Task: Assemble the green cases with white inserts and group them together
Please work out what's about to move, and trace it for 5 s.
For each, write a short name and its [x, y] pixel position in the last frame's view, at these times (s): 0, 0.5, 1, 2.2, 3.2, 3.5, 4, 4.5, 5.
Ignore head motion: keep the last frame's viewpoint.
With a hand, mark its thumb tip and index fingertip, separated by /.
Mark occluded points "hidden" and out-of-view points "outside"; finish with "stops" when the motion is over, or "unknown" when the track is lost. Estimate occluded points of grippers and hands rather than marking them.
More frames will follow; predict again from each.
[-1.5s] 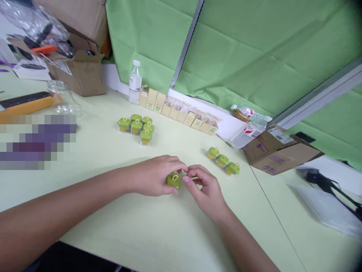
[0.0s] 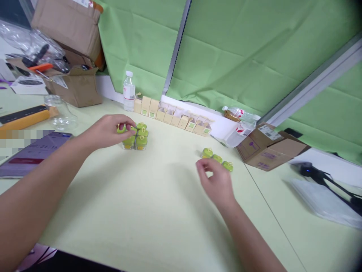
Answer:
green case lid: [227, 165] [226, 170] [185, 174] [184, 172] [185, 172] [186, 175] [186, 178] [187, 178] [184, 176]
clear plastic case base: [222, 172] [223, 174] [183, 181] [177, 175] hidden hidden [170, 158] stops
left hand: [135, 133]/[135, 128] [163, 174]/[160, 179] [182, 181]/[188, 164] [179, 183]/[187, 169] [177, 177]/[188, 169] [178, 180]/[189, 174] [178, 183]/[189, 179] [179, 186]/[190, 181] [181, 183]/[193, 171]
right hand: [201, 164]/[199, 165] [229, 165]/[229, 169] [188, 171]/[187, 175] [189, 167]/[188, 171] [180, 175]/[181, 168] [178, 177]/[177, 175] [179, 181]/[178, 179] [181, 185]/[179, 179] [183, 181]/[181, 174]

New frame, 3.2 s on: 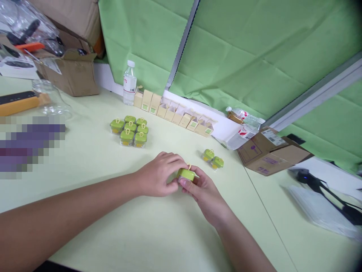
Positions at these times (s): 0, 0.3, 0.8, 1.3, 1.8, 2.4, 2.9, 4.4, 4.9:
green case lid: [187, 175] [187, 178] [187, 182] [188, 182] [184, 179] [180, 165] [181, 163] [186, 175] [188, 175]
white insert: hidden hidden hidden hidden [193, 181] [195, 174] [188, 174] hidden hidden
small yellow loop: [189, 167] [191, 170] hidden hidden hidden hidden [180, 160] hidden [181, 169]
left hand: [177, 180]/[189, 172] [178, 183]/[191, 177] [179, 186]/[191, 183] [179, 190]/[192, 185] [181, 186]/[195, 175] [180, 173]/[184, 158] [184, 173]/[185, 155] [174, 171]/[188, 168] [179, 172]/[184, 170]
right hand: [182, 179]/[182, 170] [180, 181]/[178, 177] [180, 184]/[178, 182] [182, 189]/[179, 182] [184, 184]/[182, 177] [190, 178]/[191, 171] [185, 176]/[185, 172] [189, 180]/[184, 176] [189, 177]/[187, 175]

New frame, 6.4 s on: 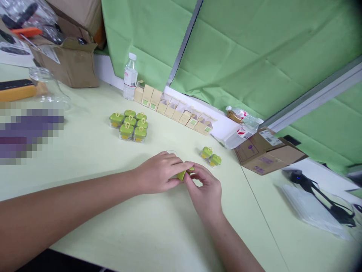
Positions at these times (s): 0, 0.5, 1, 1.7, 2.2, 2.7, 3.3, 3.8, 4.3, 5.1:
green case lid: [183, 175] [183, 175] [184, 171] [181, 164] [181, 165] [181, 170] [181, 173] [181, 172] [179, 156] [182, 157]
small yellow loop: hidden hidden [187, 172] [190, 164] [191, 166] [187, 168] hidden hidden [194, 163] [193, 163]
left hand: [180, 177]/[192, 168] [183, 181]/[192, 169] [183, 178]/[191, 163] [181, 173]/[187, 158] [181, 173]/[187, 158] [181, 177]/[189, 164] [181, 178]/[191, 166] [180, 175]/[191, 165] [173, 162]/[185, 149] [177, 163]/[186, 150]
right hand: [186, 174]/[183, 172] [188, 177]/[188, 178] [192, 173]/[193, 178] [189, 169]/[190, 163] [189, 170]/[189, 163] [189, 173]/[187, 170] [186, 176]/[183, 174] [186, 174]/[183, 172] [195, 164]/[195, 159] [192, 165]/[194, 162]

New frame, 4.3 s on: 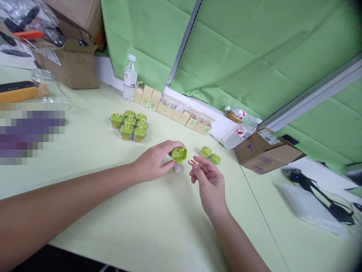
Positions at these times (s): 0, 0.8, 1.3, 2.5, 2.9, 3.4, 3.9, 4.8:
green case lid: [179, 155] [181, 156] [173, 162] [167, 170] stops
small yellow loop: [193, 162] [193, 162] [182, 166] stops
left hand: [172, 161]/[184, 148] [176, 162]/[185, 149] [171, 170]/[177, 158] [177, 152]/[178, 140] [162, 135]/[161, 140] [165, 136]/[153, 140] [169, 152]/[153, 151] [168, 177]/[171, 166]
right hand: [194, 163]/[194, 158] [191, 164]/[194, 161] [183, 169]/[183, 166] [210, 159]/[204, 157] [208, 162]/[202, 160] [196, 162]/[199, 161] [191, 165]/[206, 176] [184, 167]/[185, 167]

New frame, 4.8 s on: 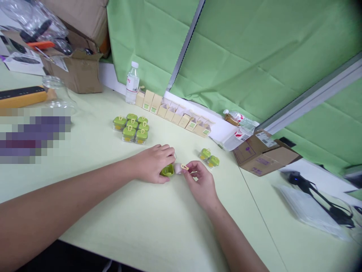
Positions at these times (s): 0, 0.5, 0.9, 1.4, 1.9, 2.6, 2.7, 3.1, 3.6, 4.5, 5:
green case lid: [167, 170] [171, 170] [174, 173] [172, 180] [172, 178] [172, 179] [173, 178] [176, 175] [181, 178] [187, 175] [179, 181]
left hand: [169, 178]/[171, 167] [171, 174]/[175, 166] [174, 177]/[180, 170] [173, 178]/[178, 176] [174, 177]/[176, 174] [173, 177]/[175, 175] [174, 177]/[177, 174] [176, 175]/[180, 170] [178, 178]/[186, 174] [177, 182]/[191, 163] [180, 186]/[196, 168]
right hand: [184, 168]/[186, 168] [183, 171]/[181, 169] [183, 174]/[177, 171] [181, 179]/[174, 184] [178, 178]/[173, 182] [178, 177]/[173, 182] [178, 177]/[174, 181] [180, 174]/[179, 175] [181, 172]/[181, 171] [185, 173]/[189, 173] [180, 174]/[178, 176]

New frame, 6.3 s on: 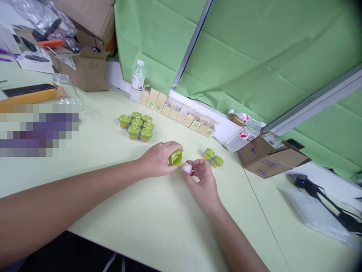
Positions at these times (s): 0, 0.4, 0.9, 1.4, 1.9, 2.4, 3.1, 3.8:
green case lid: [176, 158] [175, 158] [176, 162] [177, 166] [175, 170] stops
white insert: [187, 168] [195, 168] [189, 166] [184, 167] [182, 169] [183, 169] [183, 170] [180, 171]
left hand: [175, 162]/[182, 154] [174, 163]/[181, 155] [175, 166]/[181, 159] [176, 170]/[183, 164] [176, 176]/[181, 169] [178, 176]/[183, 167] [178, 177]/[183, 170] [178, 178]/[181, 173]
right hand: [184, 171]/[192, 164] [195, 166]/[194, 160] [192, 167]/[192, 163] [184, 171]/[187, 163] [184, 174]/[183, 162] [184, 173]/[186, 162] [184, 174]/[186, 166] [180, 177]/[181, 167]

